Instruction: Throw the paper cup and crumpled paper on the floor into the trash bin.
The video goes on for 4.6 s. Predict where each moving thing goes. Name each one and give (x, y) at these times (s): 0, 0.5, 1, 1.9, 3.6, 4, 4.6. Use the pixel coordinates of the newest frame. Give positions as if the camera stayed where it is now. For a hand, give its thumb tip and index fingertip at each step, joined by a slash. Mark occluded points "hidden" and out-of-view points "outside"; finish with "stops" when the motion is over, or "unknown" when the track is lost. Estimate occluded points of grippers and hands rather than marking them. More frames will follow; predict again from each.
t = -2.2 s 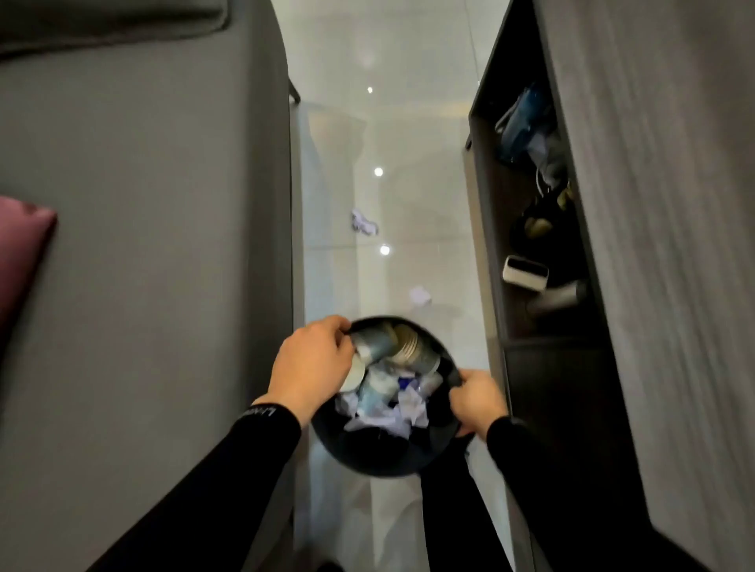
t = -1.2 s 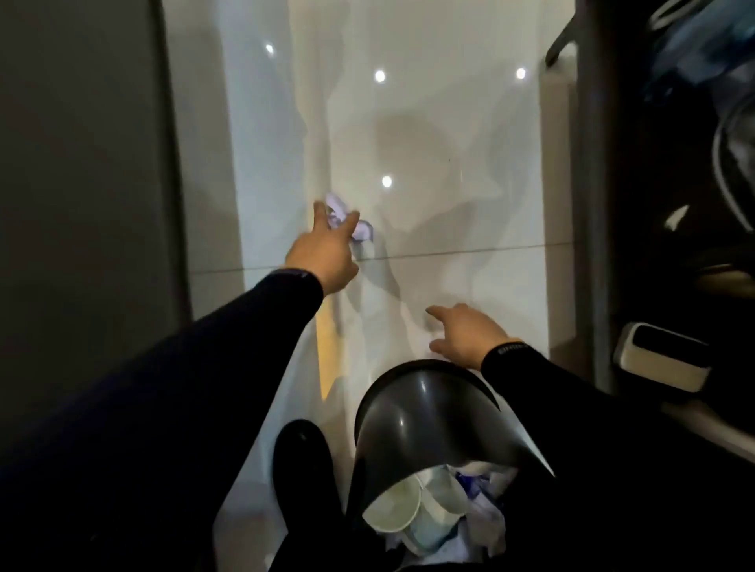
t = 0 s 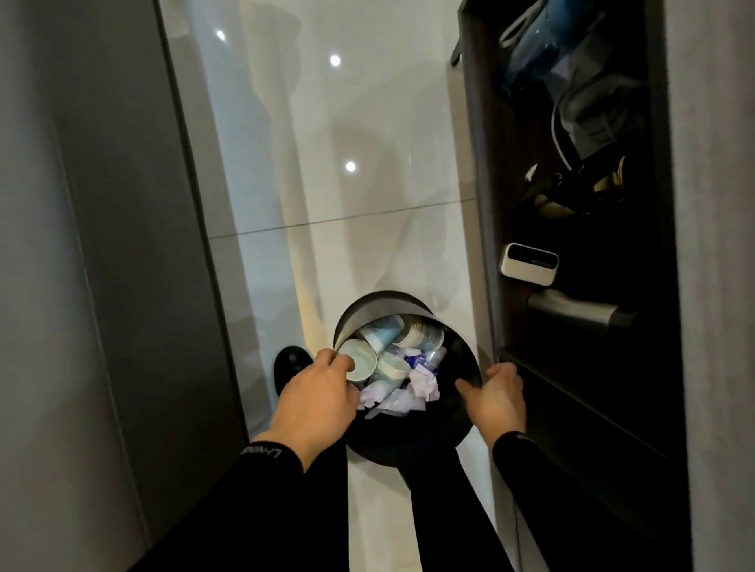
black trash bin: (405, 383) (369, 243) outside outside outside stops
left hand: (348, 377)/(348, 359) (178, 191)/(204, 173) outside outside unknown
right hand: (462, 384)/(482, 376) (456, 313)/(454, 298) outside outside unknown

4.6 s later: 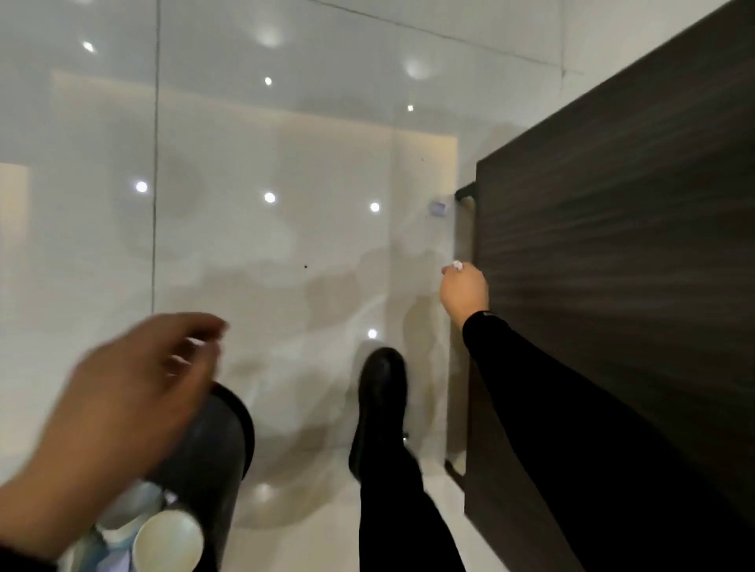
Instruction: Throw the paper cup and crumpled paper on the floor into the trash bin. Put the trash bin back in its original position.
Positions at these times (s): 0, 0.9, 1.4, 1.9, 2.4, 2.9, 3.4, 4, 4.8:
black trash bin: (177, 489) (177, 489) (177, 489) (138, 527) hidden hidden hidden hidden hidden
squarish crumpled white paper: (438, 209) (331, 303) (22, 535) hidden hidden hidden hidden hidden hidden

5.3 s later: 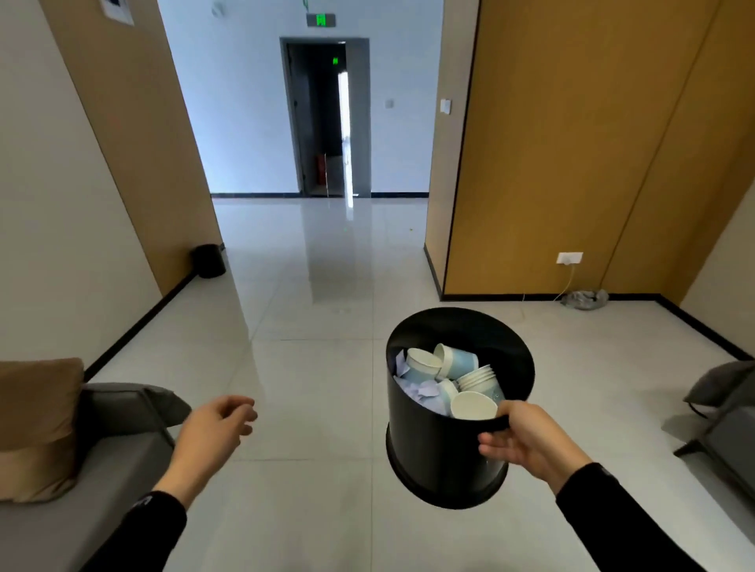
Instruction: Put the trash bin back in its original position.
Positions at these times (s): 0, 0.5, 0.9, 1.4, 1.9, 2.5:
black trash bin: (457, 403) (430, 270) (418, 230) (391, 202) (396, 196) (411, 240)
left hand: (245, 408)/(256, 404) (329, 260)/(333, 258) (352, 214)/(356, 213) (341, 195)/(343, 194) (360, 182)/(362, 183) (382, 220)/(384, 220)
right hand: (495, 420)/(483, 418) (447, 275)/(442, 273) (431, 231)/(427, 229) (402, 205)/(400, 203) (403, 201)/(401, 199) (412, 242)/(411, 244)

